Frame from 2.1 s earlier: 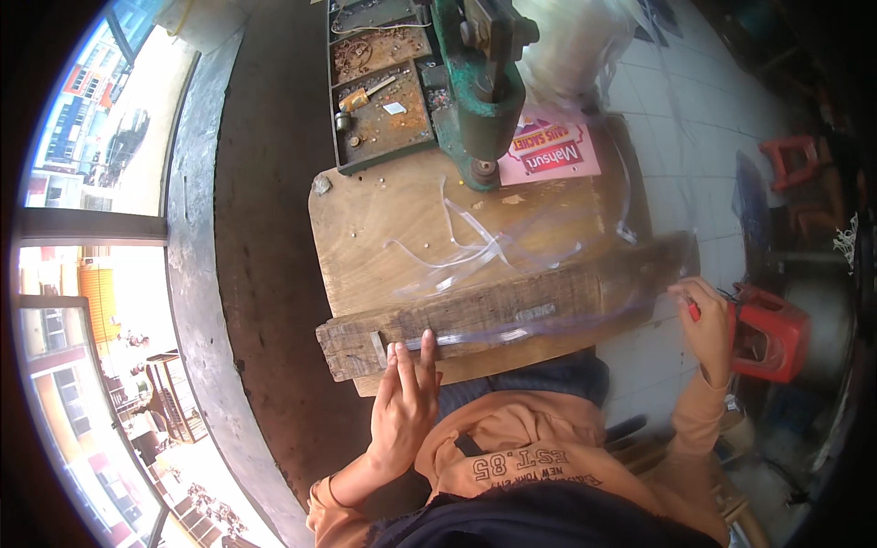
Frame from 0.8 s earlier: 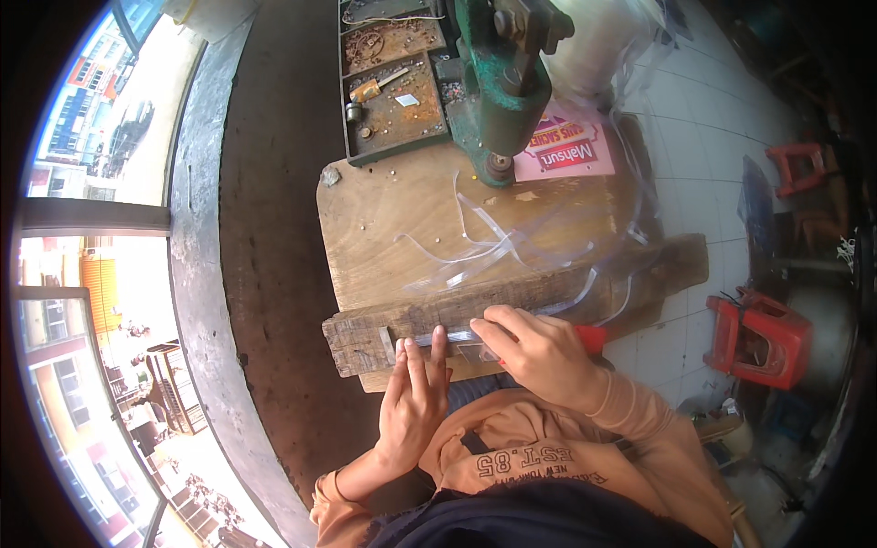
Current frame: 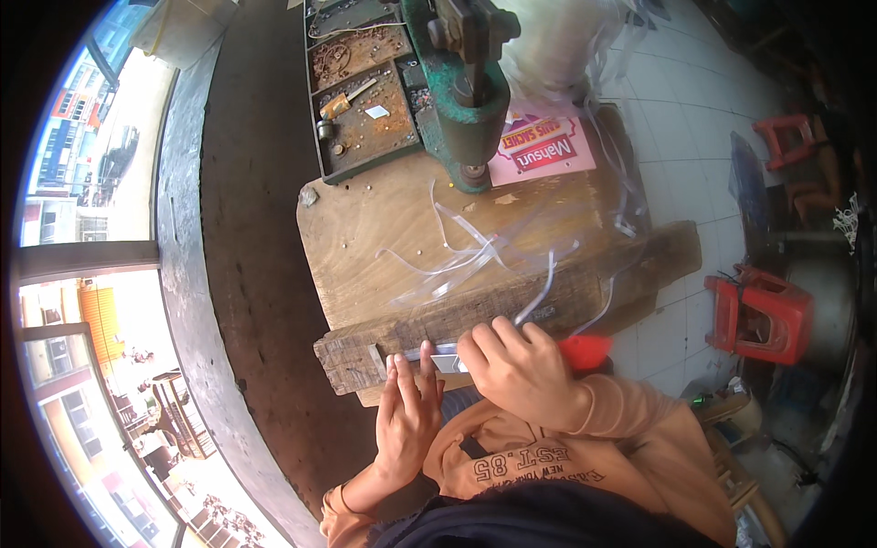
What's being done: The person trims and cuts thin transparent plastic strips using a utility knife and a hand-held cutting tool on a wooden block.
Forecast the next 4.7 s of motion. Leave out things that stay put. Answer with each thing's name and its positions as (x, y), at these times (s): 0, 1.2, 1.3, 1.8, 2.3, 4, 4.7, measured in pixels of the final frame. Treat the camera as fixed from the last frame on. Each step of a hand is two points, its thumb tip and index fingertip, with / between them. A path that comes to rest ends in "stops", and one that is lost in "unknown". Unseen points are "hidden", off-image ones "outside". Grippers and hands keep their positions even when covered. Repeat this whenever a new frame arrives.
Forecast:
red utility knife: (514, 359) (675, 267) (676, 268) (688, 281) (668, 288) hidden hidden
long transparent plastic strip: (525, 314) (559, 307) (559, 306) (563, 306) (572, 300) (566, 307) (557, 307)
left hand: (432, 381)/(421, 348) (421, 385)/(415, 348) (423, 384)/(413, 349) (415, 388)/(409, 350) stops
right hand: (481, 354)/(482, 348) (649, 267)/(660, 263) (650, 268)/(657, 262) (653, 271)/(647, 260) (640, 280)/(628, 267) (616, 328)/(602, 281) (651, 301)/(636, 261)

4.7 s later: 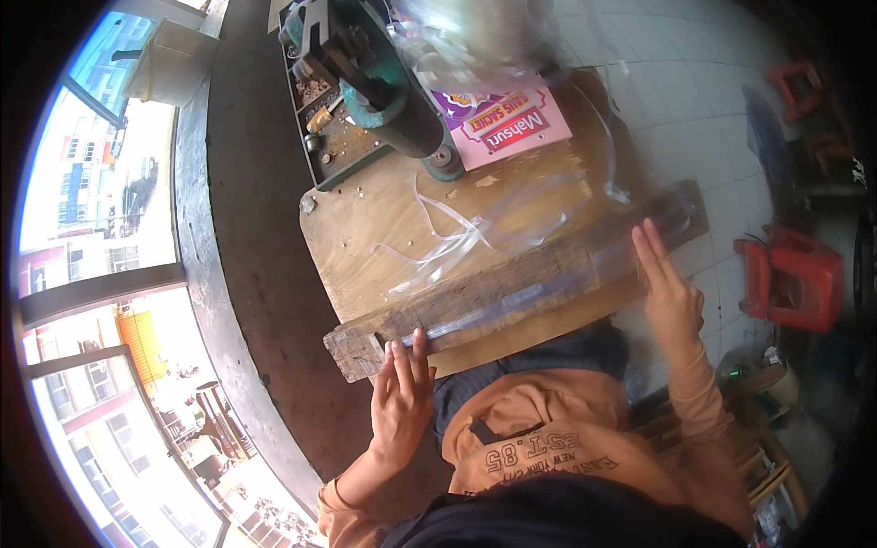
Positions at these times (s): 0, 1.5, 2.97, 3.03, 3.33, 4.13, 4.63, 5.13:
red utility knife: hidden (695, 324) (625, 320) (620, 318) (609, 313) stops
long transparent plastic strip: (555, 285) (594, 272) (607, 274) (608, 270) (603, 269) (600, 271) (603, 271) (613, 265)
left hand: (423, 370)/(416, 334) (495, 314)/(516, 278) (575, 300)/(620, 275) stops
right hand: (660, 271)/(637, 230) (660, 282)/(607, 249) (608, 321)/(611, 310) (605, 318)/(611, 314) (596, 316)/(608, 307) stops

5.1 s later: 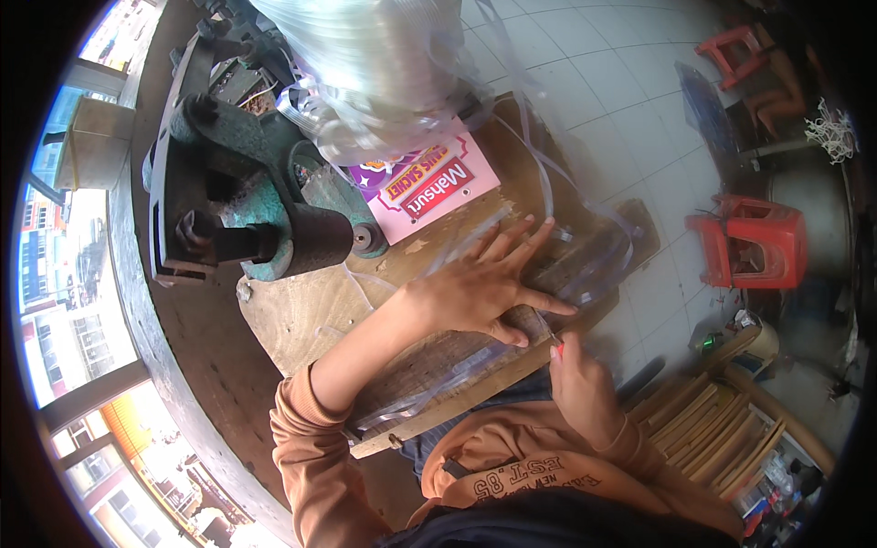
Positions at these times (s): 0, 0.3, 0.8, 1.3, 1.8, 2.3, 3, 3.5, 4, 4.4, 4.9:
red utility knife: (559, 349) (560, 349) (552, 345) (545, 348) (561, 354) (555, 356) (547, 362) (544, 349) (550, 349) (603, 298) (579, 289)
long transparent plastic strip: (562, 304) (564, 302) (566, 299) (572, 299) hidden hidden (579, 299) (579, 292) (578, 282) (574, 264) (579, 256)
bunch of short transparent plastic strips: hidden hidden hidden hidden hidden hidden hidden hidden (454, 362) (446, 361) (433, 384)
right hand: (551, 354)/(563, 349) (550, 354)/(562, 348) (550, 354)/(560, 351) (544, 359)/(555, 352) (552, 359)/(566, 361) (546, 361)/(559, 361) (545, 369)/(556, 367) (542, 358)/(555, 357) (543, 354)/(557, 356) (582, 297)/(591, 266) (578, 292)/(579, 272)

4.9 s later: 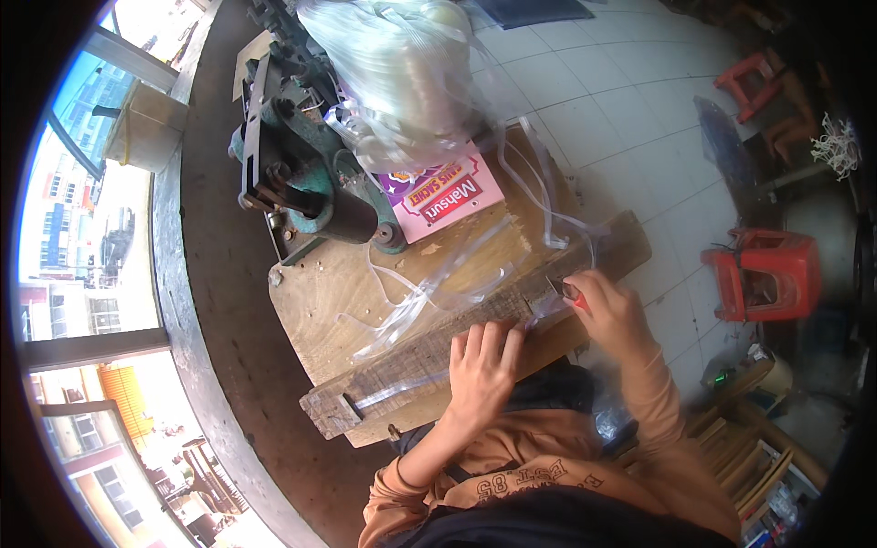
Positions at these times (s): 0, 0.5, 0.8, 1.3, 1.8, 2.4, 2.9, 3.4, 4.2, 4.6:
red utility knife: (575, 297) (612, 309) (620, 293) (578, 315) (528, 349) (516, 333) (492, 371) (499, 383) (497, 382) (494, 391)
long transparent plastic strip: (575, 267) (587, 288) (577, 295) (517, 303) (474, 341) (475, 329) (454, 348) (460, 360) (476, 331) (483, 317)
bunch of short transparent plastic strips: (436, 379) (428, 350) (341, 334) (397, 322) stops
left hand: (514, 344)/(520, 322) (393, 361)/(406, 343) (279, 340)/(278, 322) (529, 367)/(521, 313) (445, 339)/(468, 305) (449, 330)/(461, 298) (444, 358)/(424, 305) (465, 372)/(442, 333) (448, 368)/(436, 346) (447, 361)/(429, 337)
right hand: (575, 301)/(574, 281) (603, 296)/(606, 291) (591, 293)/(603, 279) (536, 325)/(551, 307) (498, 352)/(509, 340) (500, 328)/(494, 303) (485, 355)/(462, 333) (487, 371)/(452, 344) (466, 379)/(468, 349) (473, 361)/(470, 335)

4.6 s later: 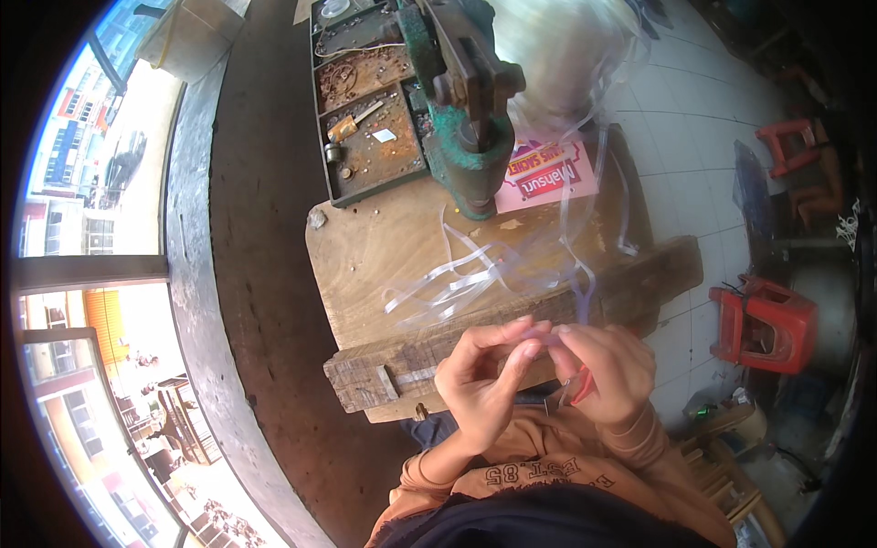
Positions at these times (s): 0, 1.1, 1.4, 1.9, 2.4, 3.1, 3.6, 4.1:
red utility knife: (580, 385) (445, 394) (437, 384) (432, 381) (430, 387) (423, 386) (452, 385) (576, 363)
long transparent plastic strip: (581, 308) (494, 332) (494, 338) (494, 338) (489, 339) (490, 331) (494, 327) (581, 325)
left hand: (533, 348)/(520, 319) (412, 404)/(402, 410) (401, 396)/(393, 399) (394, 402)/(388, 403) (418, 417)/(415, 415) (451, 418)/(410, 402) (427, 416)/(418, 404) (420, 411)/(428, 380)
right hand: (557, 351)/(570, 325) (436, 398)/(428, 379) (431, 387)/(423, 369) (424, 384)/(431, 371) (427, 391)/(426, 377) (417, 391)/(415, 377) (436, 390)/(438, 373) (561, 364)/(560, 360)

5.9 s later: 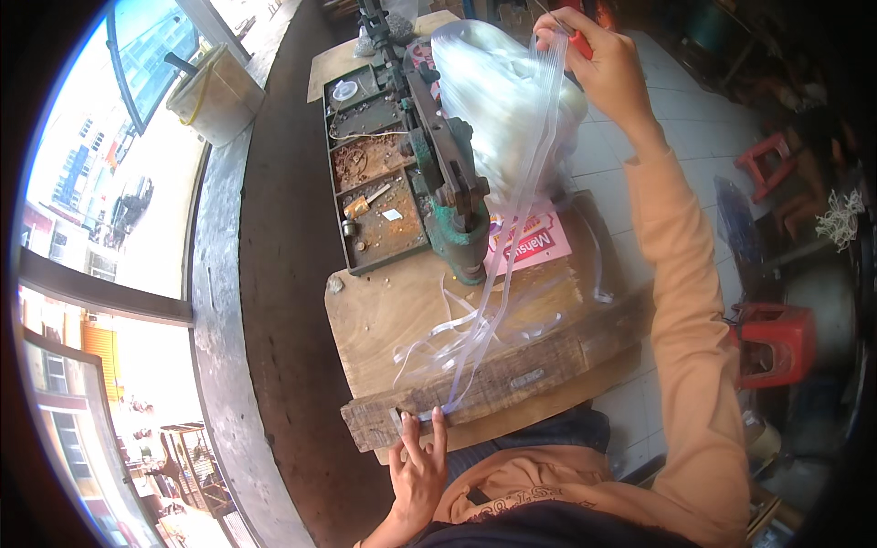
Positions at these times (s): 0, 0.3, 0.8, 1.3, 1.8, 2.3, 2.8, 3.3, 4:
red utility knife: (578, 38) (639, 45) (786, 130) (786, 352) (565, 383) (525, 400) (538, 409) (555, 393) (487, 420)
long transparent plastic strip: (521, 219) (548, 228) (630, 312) (594, 399) (509, 382) (480, 402) (494, 400) (504, 399) (483, 407)
right hand: (554, 34)/(554, 23) (603, 21)/(595, 15) (803, 71)/(768, 46) (780, 324)/(787, 310) (560, 373)/(552, 347) (498, 405)/(505, 402) (515, 408)/(511, 400) (541, 390)/(538, 388) (464, 424)/(463, 413)

